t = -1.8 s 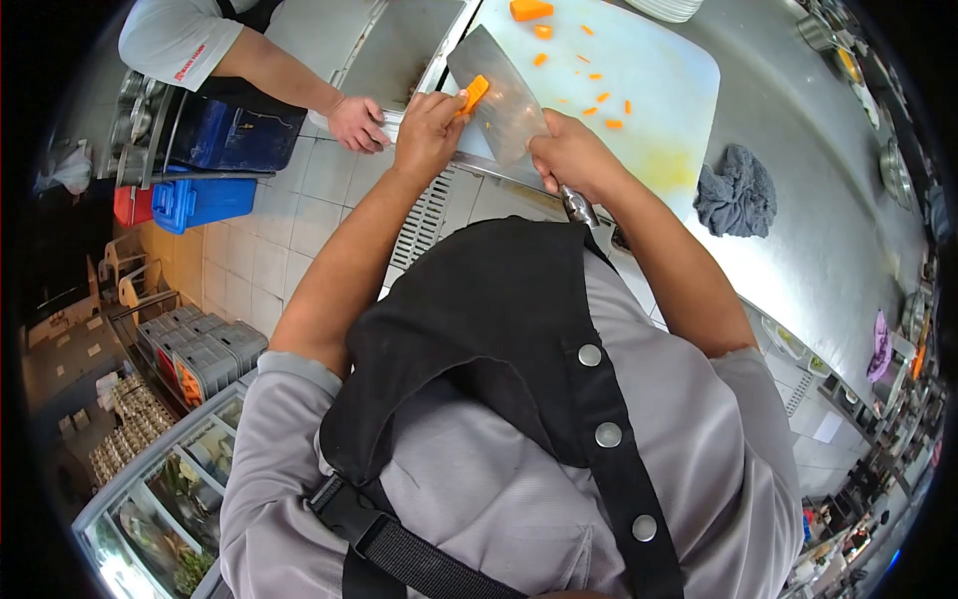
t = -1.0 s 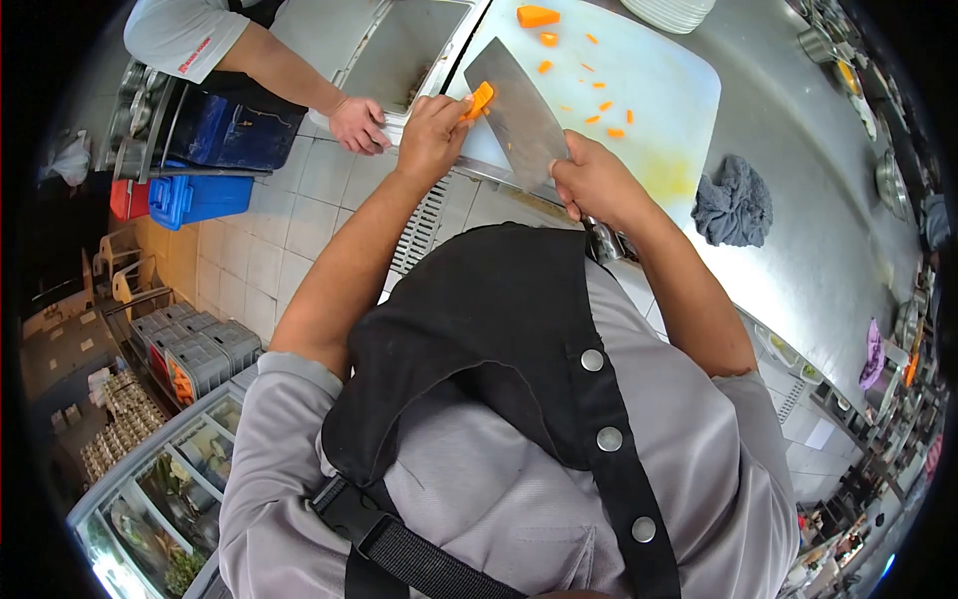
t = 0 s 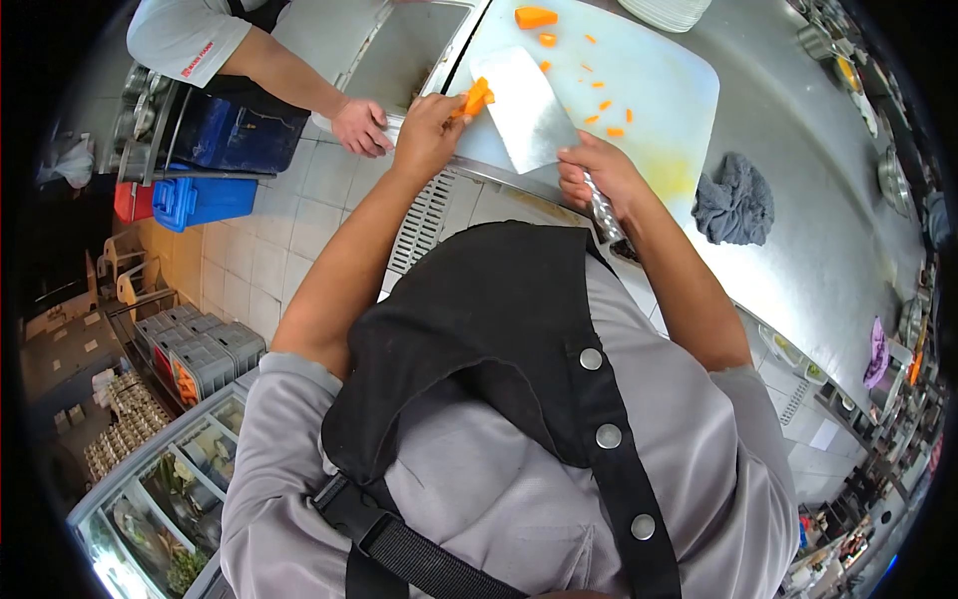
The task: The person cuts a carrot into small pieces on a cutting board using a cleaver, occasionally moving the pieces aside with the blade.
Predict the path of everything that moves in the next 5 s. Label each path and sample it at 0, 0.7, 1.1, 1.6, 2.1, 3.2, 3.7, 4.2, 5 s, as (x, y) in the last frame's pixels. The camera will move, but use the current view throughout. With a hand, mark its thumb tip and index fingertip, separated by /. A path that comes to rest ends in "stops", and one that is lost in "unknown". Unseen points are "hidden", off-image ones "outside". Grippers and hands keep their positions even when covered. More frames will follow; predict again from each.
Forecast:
steel cleaver: (531, 117) (678, 162) (683, 159) (687, 167) (685, 161) (622, 49) (628, 106) (679, 143) (642, 190)
long notched carrot piece: (474, 97) (466, 98) (472, 61) outside stops
wedge-shaped carrot chunk: (536, 18) (536, 18) (536, 18) (536, 18) (537, 16) (609, 95) (514, 55) stops
bunch of carrot scraps: (597, 106) (597, 106) (597, 106) (597, 106) (597, 106) (620, 123) (588, 113) (602, 117) (588, 112)
left hand: (466, 117)/(466, 95) (450, 109)/(453, 87) (455, 72)/(459, 56) outside (525, 25)/(519, 7) (594, 114)/(614, 85) (521, 65)/(517, 48) (592, 129)/(589, 87) (609, 194)/(625, 156)
right hand: (557, 151)/(556, 155) (689, 210)/(683, 205) (695, 210)/(687, 204) (689, 222)/(684, 208) (688, 218)/(684, 201) (669, 108)/(662, 95) (674, 154)/(666, 138) (696, 195)/(690, 186) (664, 245)/(635, 208)

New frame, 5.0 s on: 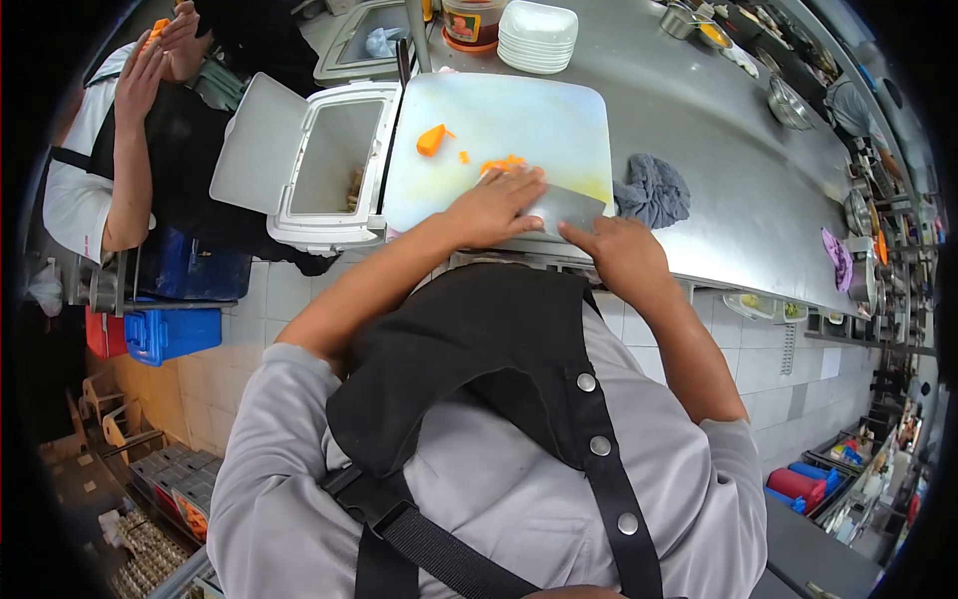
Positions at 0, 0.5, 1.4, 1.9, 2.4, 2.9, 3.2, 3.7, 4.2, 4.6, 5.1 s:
steel cleaver: (566, 211) (546, 185) (435, 191) (416, 166) (583, 202) (582, 137) (584, 157) (570, 140) (591, 180) (595, 156) (587, 155)
wedge-shaped carrot chunk: (431, 141) (451, 109) (471, 112) (471, 112) (471, 112) (471, 112) (481, 106) (483, 106) (483, 106) (488, 139) (492, 163)
left hand: (541, 226)/(544, 191) (451, 116)/(441, 97) (430, 162)/(421, 139) (311, 167)/(309, 164) (326, 476)/(330, 471) (379, 164)/(379, 184) (496, 137)/(489, 103) (650, 197)/(654, 189) (637, 138)/(651, 127) (483, 162)/(481, 134) (429, 181)/(418, 169)
right hand: (600, 248)/(566, 227) (572, 255)/(570, 220) (444, 231)/(446, 230) (446, 217)/(443, 209) (598, 243)/(597, 236) (605, 179)/(602, 178) (611, 193)/(606, 190) (609, 202)/(605, 200) (614, 201)/(607, 197) (621, 187)/(615, 183) (616, 188)/(609, 184)

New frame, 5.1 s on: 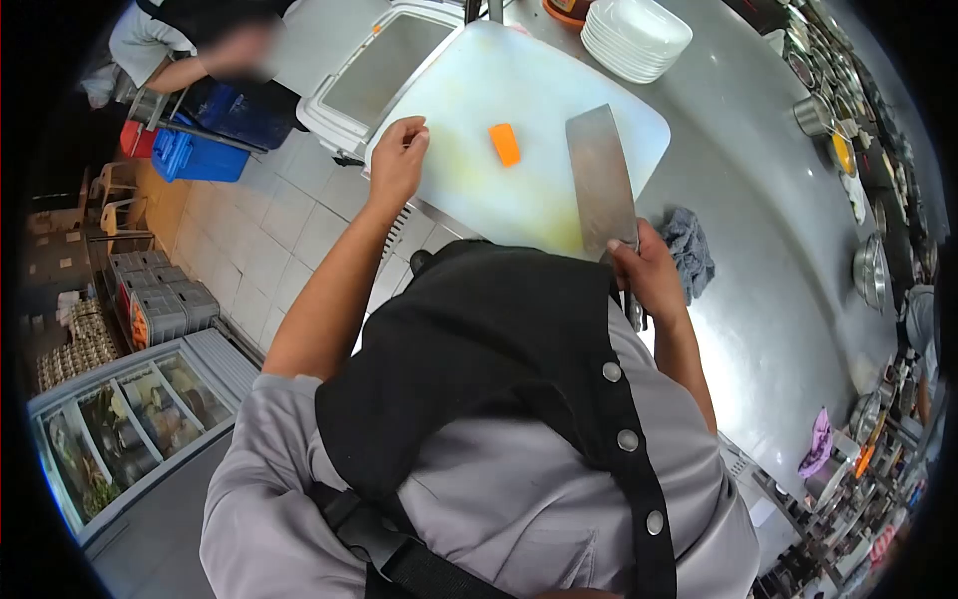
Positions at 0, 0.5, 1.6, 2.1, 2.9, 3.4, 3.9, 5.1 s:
steel cleaver: (602, 187) (597, 184) (580, 181) (581, 181) (571, 178) (531, 158) (511, 169) (499, 161)
wedge-shaped carrot chunk: (506, 144) (505, 152) (468, 101) (470, 100) (485, 119) (475, 145) (483, 135) (481, 135)
left hand: (428, 134)/(425, 116) (500, 163)/(494, 143) (461, 101)/(463, 89) (457, 105)/(462, 88) (486, 124)/(481, 111) (475, 157)/(467, 134) (473, 160)/(470, 143) (474, 161)/(472, 142)
right hand: (612, 240)/(610, 232) (608, 244)/(617, 226) (594, 248)/(612, 233) (594, 249)/(614, 233) (598, 241)/(611, 233) (585, 234)/(586, 212) (574, 247)/(566, 209) (564, 232)/(558, 204)

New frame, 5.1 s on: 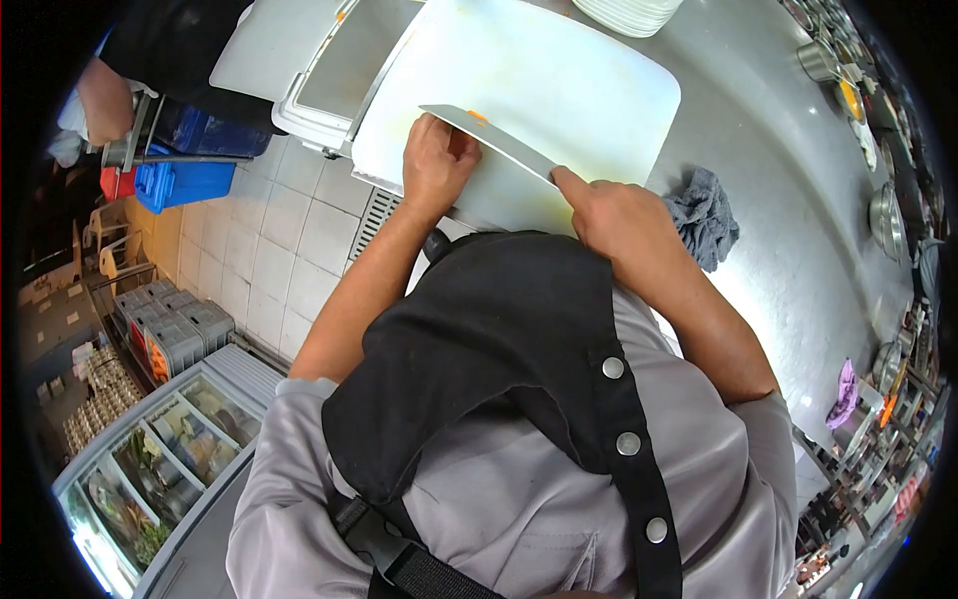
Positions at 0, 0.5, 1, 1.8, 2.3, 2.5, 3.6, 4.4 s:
steel cleaver: (501, 144) (531, 108) (608, 159) (557, 153) (542, 165) (542, 165) (548, 145) (534, 159)
wedge-shaped carrot chunk: (476, 117) (465, 144) (465, 144) (492, 139) (518, 130) (519, 130) (504, 136) (511, 130)
left hand: (471, 143)/(466, 122) (407, 72)/(431, 72) (484, 108)/(488, 106) (482, 153)/(475, 128) (492, 153)/(491, 133) stops
right hand: (584, 216)/(573, 185) (592, 171)/(570, 158) (637, 222)/(624, 209) (615, 225)/(607, 196) (620, 248)/(610, 220) (618, 247)/(611, 220) (604, 194)/(590, 179) (605, 237)/(600, 219)

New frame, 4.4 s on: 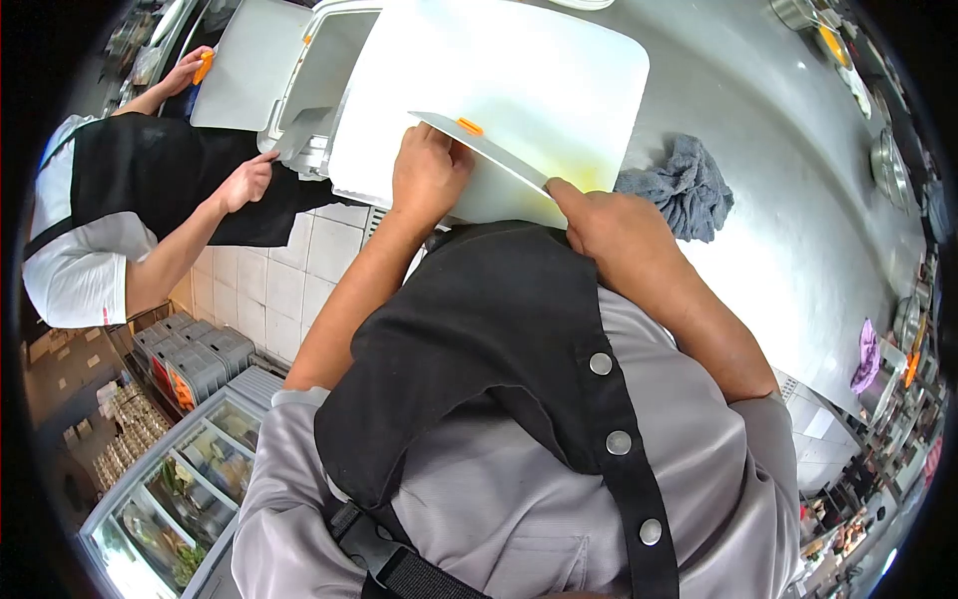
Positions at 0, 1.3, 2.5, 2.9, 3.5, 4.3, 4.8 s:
steel cleaver: (493, 153) (549, 127) (684, 184) (709, 188) (650, 175) stops
wedge-shaped carrot chunk: (470, 127) (480, 139) (495, 157) (504, 142) (542, 156) stops
small carrot sliver: hidden hidden (539, 180) (481, 148) (504, 196) (532, 259) (542, 249)
left hand: (464, 151)/(459, 132) (473, 147)/(464, 141) (534, 180)/(538, 166) (492, 150)/(476, 143) (516, 276)/(514, 273) (542, 267)/(536, 251) (551, 258)/(547, 245)
right hand: (578, 221)/(571, 203) (607, 200)/(587, 186) (701, 248)/(694, 234) (728, 237)/(718, 226) (682, 217)/(673, 209) stops

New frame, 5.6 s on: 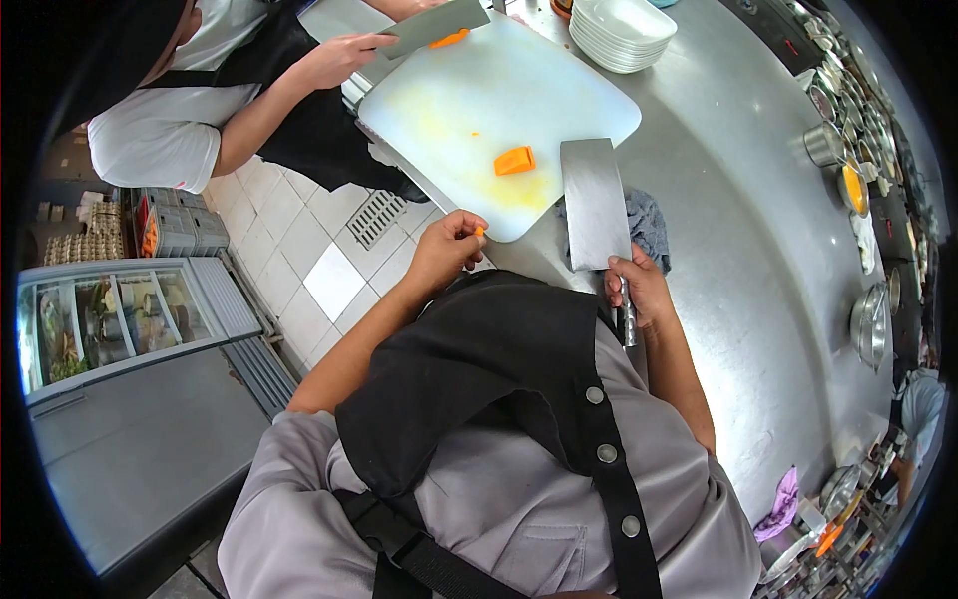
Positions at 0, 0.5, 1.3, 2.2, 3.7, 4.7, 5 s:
steel cleaver: (596, 210) (595, 211) (596, 211) (596, 211) (596, 210) (593, 212) (552, 204)
wedge-shaped carrot chunk: (513, 160) (513, 160) (513, 160) (513, 160) (517, 145) (465, 174) (489, 176)
small carrot sliver: (479, 231) (480, 232) (479, 231) (465, 193) hidden hidden hidden
left hand: (483, 241)/(484, 231) (484, 242)/(486, 231) (482, 242)/(484, 231) (465, 201)/(465, 194) (507, 149)/(505, 139) (460, 189)/(459, 158) (484, 190)/(486, 160)
right hand: (611, 259)/(608, 252) (610, 259)/(608, 252) (610, 258)/(606, 250) (609, 259)/(605, 250) (609, 258)/(605, 249) (606, 252)/(604, 247) (580, 240)/(578, 240)

